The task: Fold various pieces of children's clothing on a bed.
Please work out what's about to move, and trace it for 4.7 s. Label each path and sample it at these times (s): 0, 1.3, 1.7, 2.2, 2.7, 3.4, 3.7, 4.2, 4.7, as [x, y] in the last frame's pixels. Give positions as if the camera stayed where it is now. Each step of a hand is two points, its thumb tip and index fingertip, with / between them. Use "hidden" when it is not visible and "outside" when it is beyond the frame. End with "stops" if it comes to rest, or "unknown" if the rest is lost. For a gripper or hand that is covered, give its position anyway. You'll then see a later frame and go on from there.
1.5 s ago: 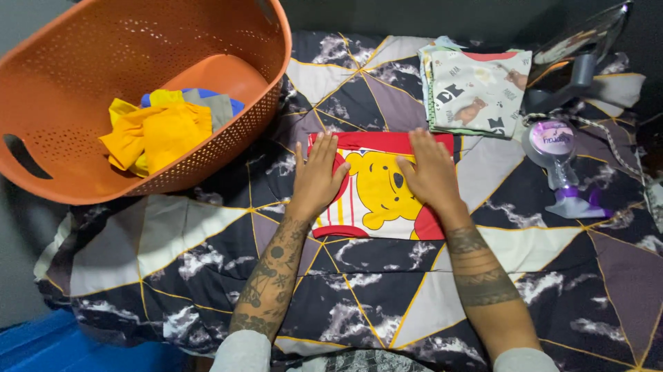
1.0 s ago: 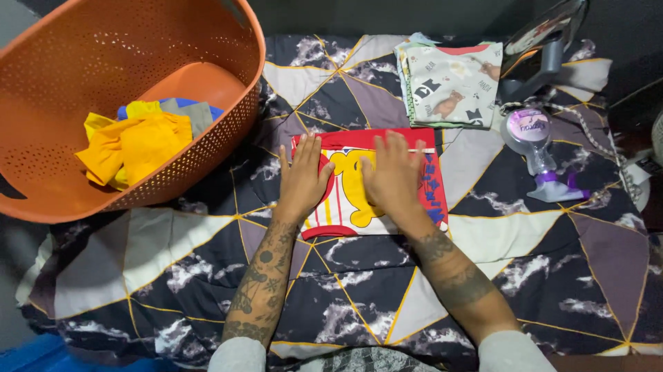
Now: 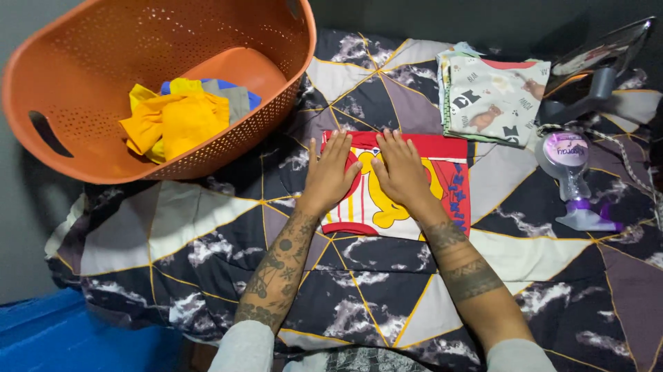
left hand: [358, 166]/[347, 136] [356, 153]/[331, 127] [428, 178]/[422, 145] [360, 162]/[342, 131] [360, 164]/[344, 132] [354, 164]/[338, 135] [353, 165]/[339, 135] [410, 163]/[398, 128] [344, 158]/[327, 129]
right hand: [376, 160]/[381, 137] [441, 166]/[461, 141] [445, 166]/[466, 141] [464, 155]/[469, 148] [389, 161]/[401, 134] [371, 157]/[379, 132] [403, 163]/[420, 134] [427, 162]/[449, 136] [425, 164]/[444, 138]

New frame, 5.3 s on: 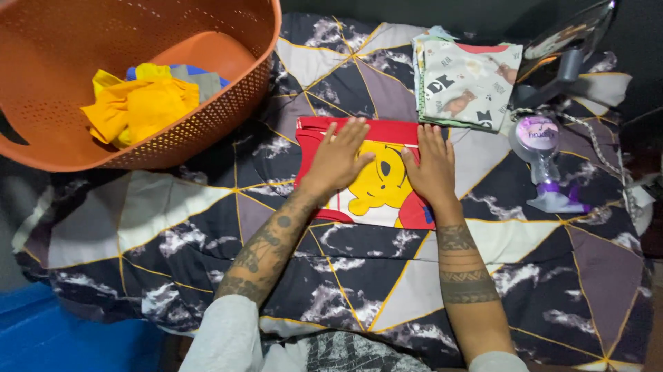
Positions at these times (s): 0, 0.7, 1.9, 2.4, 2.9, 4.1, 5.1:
left hand: [372, 159]/[366, 128] [394, 162]/[389, 128] [354, 157]/[343, 123] [332, 153]/[316, 121] [331, 153]/[316, 120] [325, 155]/[310, 122] [349, 180]/[358, 136]
right hand: [405, 153]/[422, 128] [405, 153]/[423, 128] [405, 152]/[421, 128] [341, 153]/[353, 121] [421, 156]/[444, 132] [358, 152]/[368, 127] [405, 155]/[422, 128]

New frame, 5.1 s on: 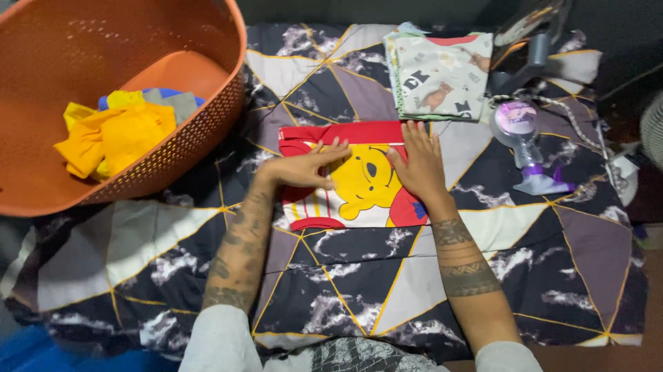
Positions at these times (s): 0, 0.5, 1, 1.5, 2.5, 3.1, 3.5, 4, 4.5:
left hand: [336, 182]/[341, 138] [383, 147]/[379, 114] [325, 158]/[307, 125] [320, 161]/[301, 129] stops
right hand: [389, 152]/[404, 124] [390, 148]/[406, 121] [394, 148]/[404, 128] [362, 155]/[371, 125] [356, 154]/[365, 124] [350, 151]/[360, 127] [371, 157]/[383, 126] [330, 154]/[340, 125] [399, 155]/[419, 129]

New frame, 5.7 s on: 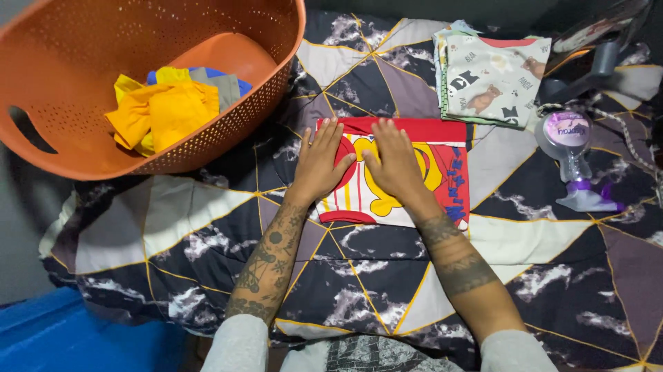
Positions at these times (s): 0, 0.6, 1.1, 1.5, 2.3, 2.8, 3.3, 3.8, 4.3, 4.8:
left hand: [353, 157]/[339, 124] [364, 154]/[344, 122] [408, 158]/[401, 123] [340, 143]/[329, 116] [344, 152]/[328, 117] [348, 151]/[332, 117] [345, 152]/[329, 118] [345, 153]/[330, 119] [343, 152]/[327, 118] [357, 138]/[350, 115]
right hand: [368, 152]/[378, 123] [431, 147]/[453, 119] [431, 150]/[452, 122] [429, 150]/[451, 122] [422, 155]/[437, 130] [423, 161]/[442, 131] [375, 154]/[387, 125] [434, 158]/[454, 133] [365, 149]/[375, 119] [429, 152]/[450, 125]

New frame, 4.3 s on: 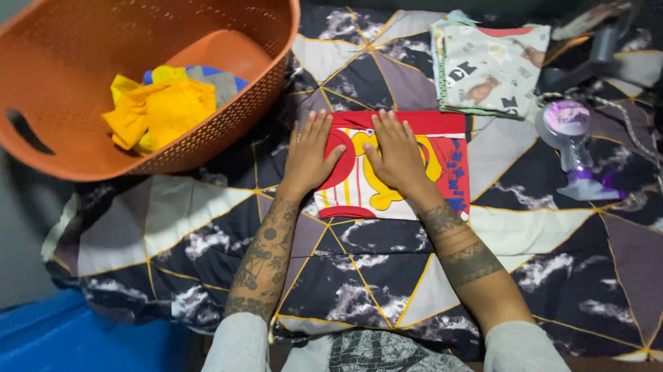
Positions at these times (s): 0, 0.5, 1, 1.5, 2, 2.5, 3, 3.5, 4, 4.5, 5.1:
left hand: [344, 149]/[328, 115] [359, 134]/[350, 112] [377, 151]/[370, 119] [398, 139]/[374, 105] [348, 147]/[334, 115] [368, 197]/[396, 143] [371, 157]/[360, 120] [348, 154]/[334, 119] [348, 153]/[335, 119] [342, 155]/[327, 120] [396, 226]/[390, 210]
right hand: [366, 146]/[376, 115] [431, 147]/[452, 119] [429, 148]/[449, 121] [431, 147]/[452, 120] [426, 151]/[446, 121] [430, 151]/[451, 123] [433, 153]/[452, 127] [369, 149]/[381, 117] [440, 146]/[464, 123] [375, 146]/[389, 116] [441, 170]/[443, 153]

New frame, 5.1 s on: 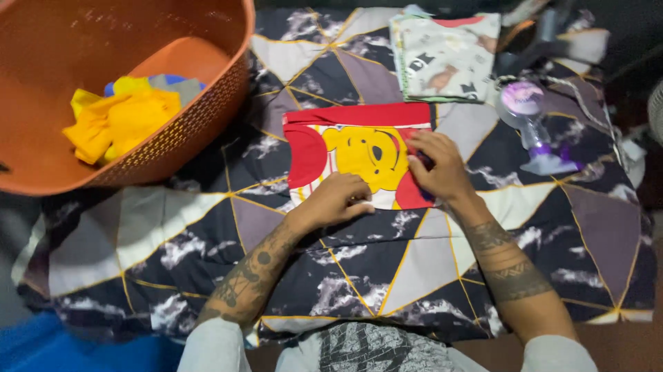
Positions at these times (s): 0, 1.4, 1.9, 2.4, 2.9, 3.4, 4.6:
left hand: [372, 216]/[366, 202] [311, 186]/[304, 166] [329, 168]/[311, 128] [348, 159]/[330, 125] [340, 163]/[320, 129] [267, 202]/[297, 151] [380, 146]/[364, 114]
right hand: [411, 158]/[412, 141] [417, 155]/[424, 146] [396, 149]/[404, 123] [416, 162]/[439, 125] [350, 151]/[364, 114] [383, 139]/[400, 110] [391, 139]/[404, 113]

